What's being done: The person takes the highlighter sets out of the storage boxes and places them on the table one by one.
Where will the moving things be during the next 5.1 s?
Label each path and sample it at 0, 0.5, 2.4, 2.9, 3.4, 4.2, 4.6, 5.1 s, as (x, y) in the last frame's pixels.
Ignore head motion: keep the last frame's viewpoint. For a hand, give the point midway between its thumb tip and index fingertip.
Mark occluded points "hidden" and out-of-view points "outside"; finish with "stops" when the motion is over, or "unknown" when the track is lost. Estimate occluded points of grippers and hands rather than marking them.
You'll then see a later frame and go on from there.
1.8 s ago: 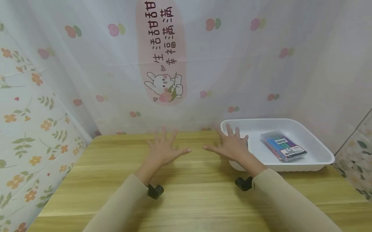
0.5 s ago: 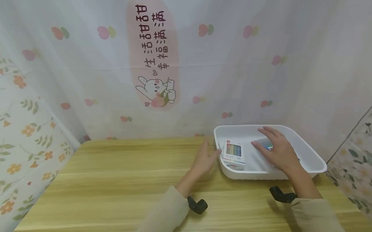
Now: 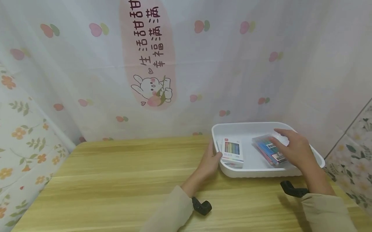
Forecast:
white plastic storage tray: (267, 149) (264, 150) (249, 151) (240, 151) (229, 151) (217, 151) stops
white highlighter box with red logo and colorful window: (232, 150) (232, 150) (214, 151) (205, 152) (195, 152) (184, 152) stops
clear case of blue, green and purple highlighters: (271, 150) (271, 150) (257, 152) (248, 152) (239, 152) (228, 151) stops
left hand: (219, 143) (217, 144) (201, 145) (192, 146) (180, 146) (170, 147) (175, 140) (186, 140)
right hand: (275, 135) (298, 139) unknown

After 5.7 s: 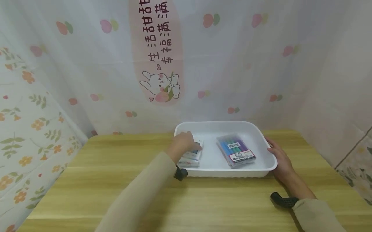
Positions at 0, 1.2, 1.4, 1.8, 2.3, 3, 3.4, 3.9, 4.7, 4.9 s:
white highlighter box with red logo and colorful window: (193, 150) (193, 152) (192, 149) (189, 146) (187, 142) (172, 137) (158, 139) (154, 143) (158, 151) (159, 152)
left hand: (197, 145) (197, 147) (196, 144) (193, 139) (187, 131) (172, 126) (156, 128) (154, 134) (159, 143) (158, 144)

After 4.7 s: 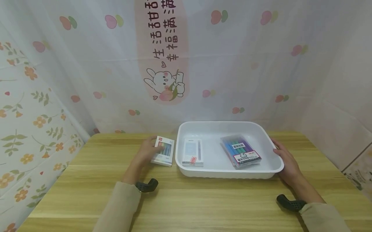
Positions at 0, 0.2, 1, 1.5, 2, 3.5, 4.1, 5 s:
left hand: (162, 142) (162, 143) (162, 145) (163, 148) (162, 150) (184, 133) (197, 136) (199, 151)

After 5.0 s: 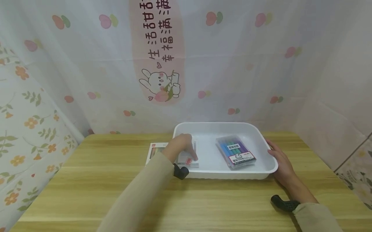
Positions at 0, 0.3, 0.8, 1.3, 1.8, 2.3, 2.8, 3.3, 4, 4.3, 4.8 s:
white box with pale blue print and red stamp: (188, 156) (189, 156) (192, 157) (193, 158) (195, 158) (197, 156) (199, 156) (199, 155) (177, 141) (161, 139) (148, 139)
left hand: (195, 152) (195, 151) (197, 155) (198, 155) (199, 151) (198, 149) (200, 150) (199, 143) (170, 127) (152, 125) (140, 124)

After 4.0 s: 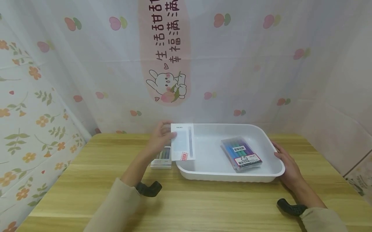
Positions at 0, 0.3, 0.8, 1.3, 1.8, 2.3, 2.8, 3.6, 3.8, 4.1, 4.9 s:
white box with pale blue print and red stamp: (183, 142) (167, 139) (153, 139) (146, 142) (142, 145) (142, 147) (143, 150) (144, 151) (144, 152) (144, 152) (147, 154)
left hand: (176, 128) (159, 126) (146, 124) (139, 127) (136, 131) (138, 135) (140, 138) (143, 143) (143, 143) (143, 143) (158, 132)

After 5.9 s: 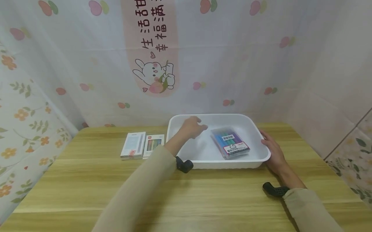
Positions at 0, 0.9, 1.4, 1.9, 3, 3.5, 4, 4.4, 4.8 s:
clear case of blue, green and purple highlighters: (230, 142) (231, 143) (230, 143) (227, 142) (217, 134) (202, 131) (181, 131) (171, 133) (157, 136)
left hand: (205, 124) (219, 135) (220, 137) (216, 137) (208, 125) (193, 121) (172, 122) (162, 124) (146, 127)

